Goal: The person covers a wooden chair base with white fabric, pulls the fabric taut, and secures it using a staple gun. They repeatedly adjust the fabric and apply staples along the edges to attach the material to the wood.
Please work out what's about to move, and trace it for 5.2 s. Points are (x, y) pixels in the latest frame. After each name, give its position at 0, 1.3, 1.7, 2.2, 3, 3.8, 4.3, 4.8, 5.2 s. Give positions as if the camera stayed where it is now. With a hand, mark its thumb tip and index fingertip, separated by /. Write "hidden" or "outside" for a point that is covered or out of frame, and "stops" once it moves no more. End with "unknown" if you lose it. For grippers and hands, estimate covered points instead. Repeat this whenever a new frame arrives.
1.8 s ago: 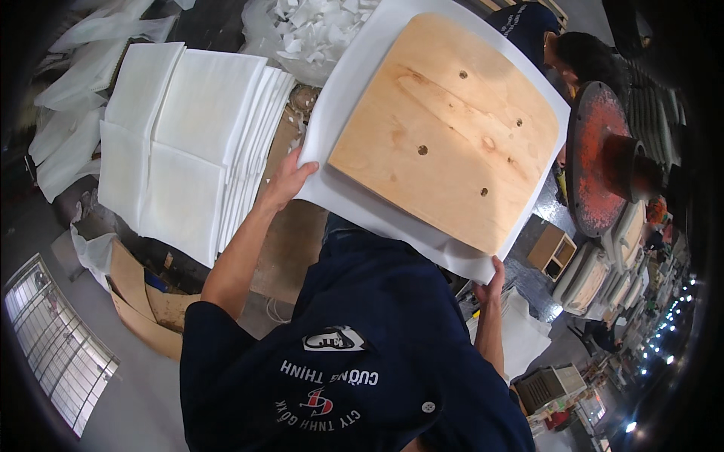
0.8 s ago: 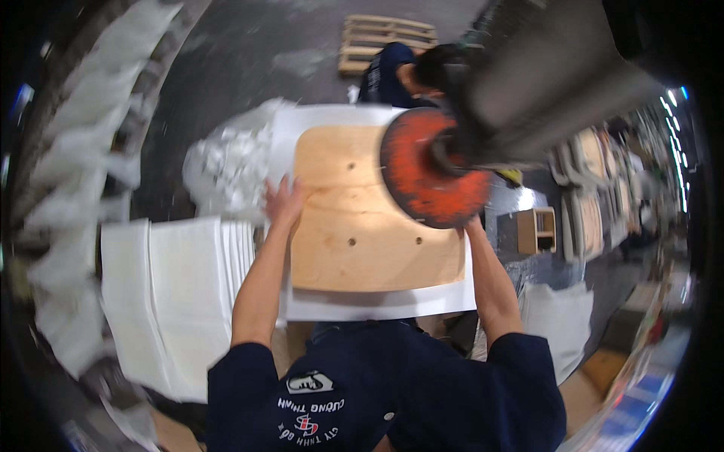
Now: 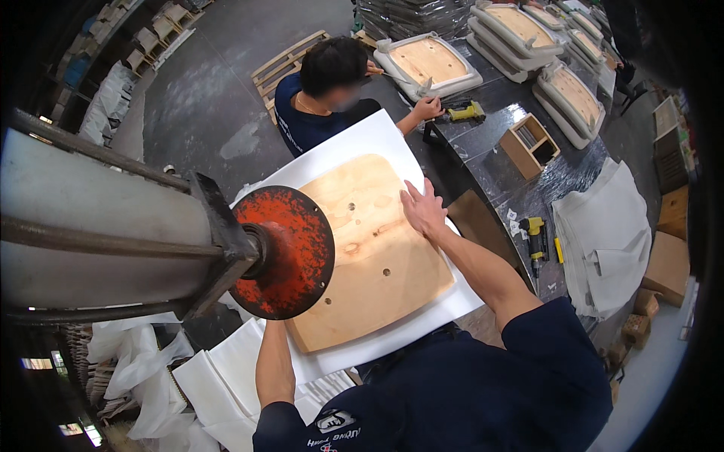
plywood chair seat with white padding and fabric: (353, 251) (353, 254) (351, 254) (351, 254) (351, 257) (330, 270) (329, 267) (328, 265) (331, 255)
left hand: (269, 269)/(258, 263) (268, 273)/(258, 269) (269, 274)/(259, 271) (278, 276)/(256, 270) (281, 274)/(263, 263) (335, 302)/(317, 283) (339, 300)/(321, 281) (273, 257)/(244, 255) (255, 223)/(248, 222)
right hand: (402, 196)/(408, 183) (398, 191)/(404, 179) (399, 190)/(404, 178) (403, 195)/(406, 174) (404, 202)/(403, 181) (411, 259)/(399, 241) (416, 258)/(404, 241) (411, 145)/(410, 116) (393, 143)/(390, 136)

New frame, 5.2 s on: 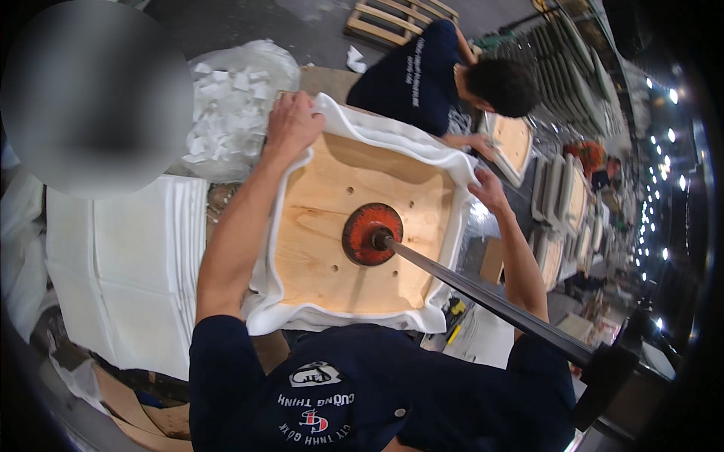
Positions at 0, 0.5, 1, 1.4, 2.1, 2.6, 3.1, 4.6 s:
white foam scrap: hidden hidden hidden hidden (321, 142) (313, 116) (319, 126) hidden
white foam scrap: hidden hidden hidden hidden (442, 187) (460, 170) (458, 179) hidden
left hand: (311, 115)/(303, 104) (310, 130)/(313, 118) (324, 142)/(327, 138) (310, 141)/(311, 132) (307, 153)/(310, 147) (307, 124)/(307, 114) (308, 133)/(308, 123) (222, 150)/(207, 110)
right hand: (466, 185)/(467, 176) (455, 188)/(457, 173) (456, 189)/(456, 176) (446, 190)/(456, 173) (447, 198)/(443, 189) (458, 178)/(457, 171) (457, 186)/(459, 172) (388, 312)/(391, 294)

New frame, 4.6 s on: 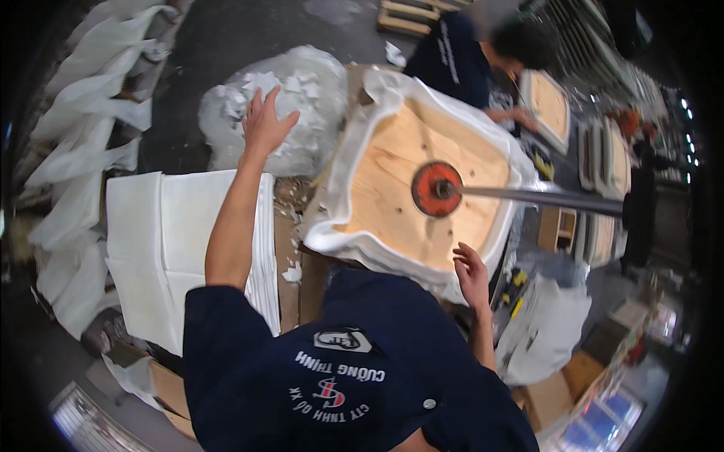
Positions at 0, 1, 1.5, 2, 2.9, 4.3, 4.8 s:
white foam scrap: hidden hidden hidden (309, 275) (354, 244) (369, 262) hidden
white foam scrap: hidden hidden hidden (465, 306) (458, 279) (389, 258) hidden
left hand: (303, 125)/(286, 94) (311, 241)/(331, 230) (328, 232)/(329, 229) (300, 283)/(307, 277) (343, 246)/(346, 242) (379, 271)/(378, 248) (269, 141)/(244, 126)
right hand: (458, 263)/(460, 248) (471, 296)/(469, 288) (462, 276)/(464, 278) (470, 314)/(467, 305) (462, 287)/(460, 280) (386, 268)/(384, 218) (363, 227)/(366, 223)

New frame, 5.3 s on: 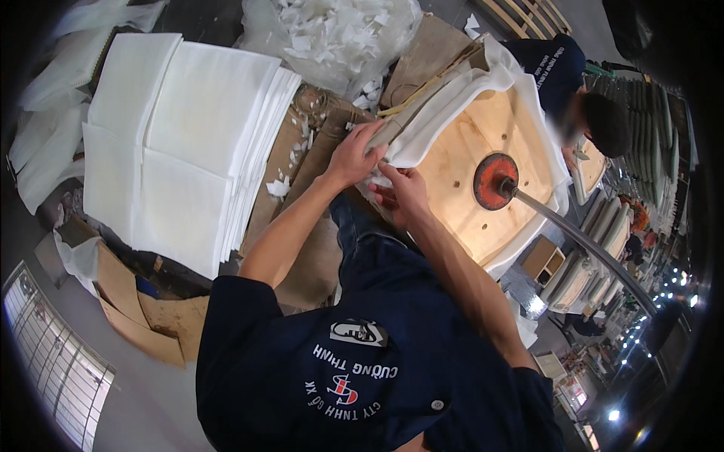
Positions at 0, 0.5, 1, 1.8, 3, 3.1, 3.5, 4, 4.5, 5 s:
plywood chair seat with white padding and fabric: (484, 179) (485, 179) (487, 179) (487, 178) (487, 172) (487, 178) (484, 174) (494, 181) (494, 181) (503, 201)
white foam scrap: hidden hidden (399, 184) (410, 185) (391, 167) (410, 176) (387, 175) hidden hidden hidden
left hand: (384, 147)/(377, 121) (376, 142)/(377, 133) (374, 141)/(376, 132) (374, 143)/(375, 135) (373, 140)/(375, 131) (372, 137)/(374, 129) (372, 143)/(373, 135) (396, 170)/(401, 153) (394, 11)/outside (460, 252)/(468, 245)
right hand: (383, 167)/(388, 168) (381, 178)/(386, 171) (393, 191)/(400, 181) (405, 188)/(407, 186) (374, 182)/(379, 182) (390, 178)/(397, 177) (369, 185)/(374, 178) (376, 182)/(391, 150) (414, 209)/(432, 182) (429, 281)/(439, 267)

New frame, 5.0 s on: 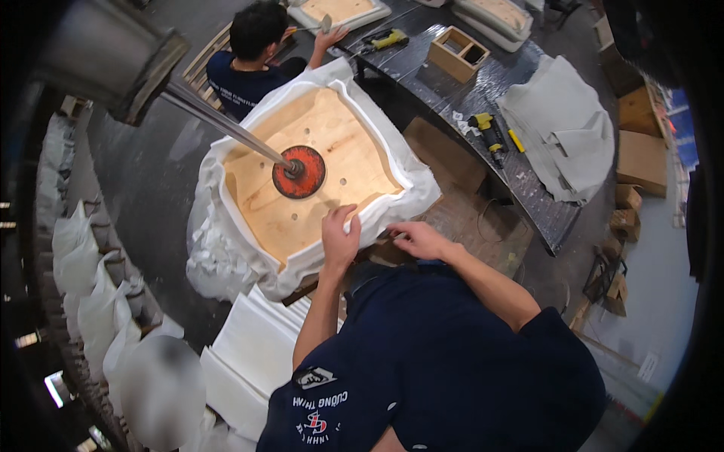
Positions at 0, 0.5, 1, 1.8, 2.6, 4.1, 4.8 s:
plywood chair seat with white padding and fabric: (305, 173) (313, 169) (323, 161) (316, 155) (306, 164) (332, 150) (318, 164)
yellow and black staple gun: (489, 133) (489, 133) (489, 133) (489, 133) (482, 131) (473, 221) (444, 229)
left hand: (355, 218)/(353, 207) (401, 197)/(391, 193) (442, 204)/(439, 207) (393, 174)/(395, 169) (394, 200)/(380, 184) (440, 146)/(432, 140) (410, 179)/(405, 175)
right hand: (398, 244)/(388, 229) (450, 222)/(444, 208) (448, 198)/(444, 192) (403, 170)/(402, 166) (479, 150)/(489, 132) (461, 227)/(465, 221) (430, 238)/(435, 222)

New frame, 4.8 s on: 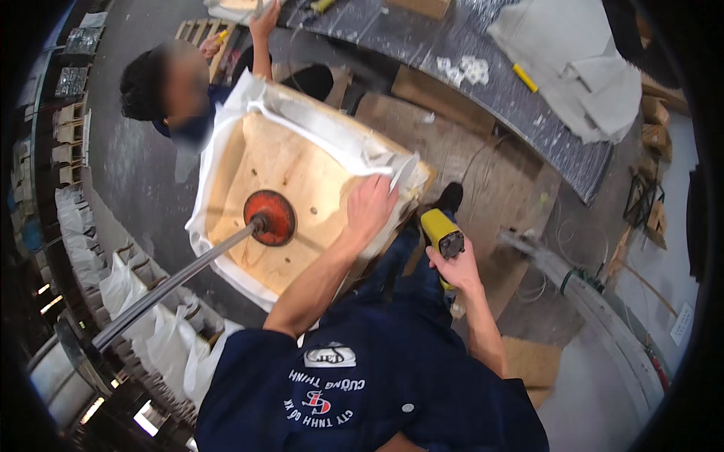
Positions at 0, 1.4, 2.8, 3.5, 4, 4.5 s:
plywood chair seat with white padding and fabric: (283, 209) (280, 193) (275, 197) (275, 196) (275, 197) (275, 204)
yellow and black staple gun: (443, 243) (402, 207) (402, 199) (388, 182) (370, 173) (354, 167)
left hand: (394, 188)/(387, 184) (375, 162)/(359, 165) (367, 163)/(361, 158) (356, 154)/(357, 147) (353, 151)/(348, 143) (316, 157)/(314, 156)
right hand: (430, 252)/(436, 226) (395, 228)/(401, 200) (395, 209)/(393, 187) (380, 191)/(382, 175) (362, 179)/(369, 172) (346, 170)/(352, 161)

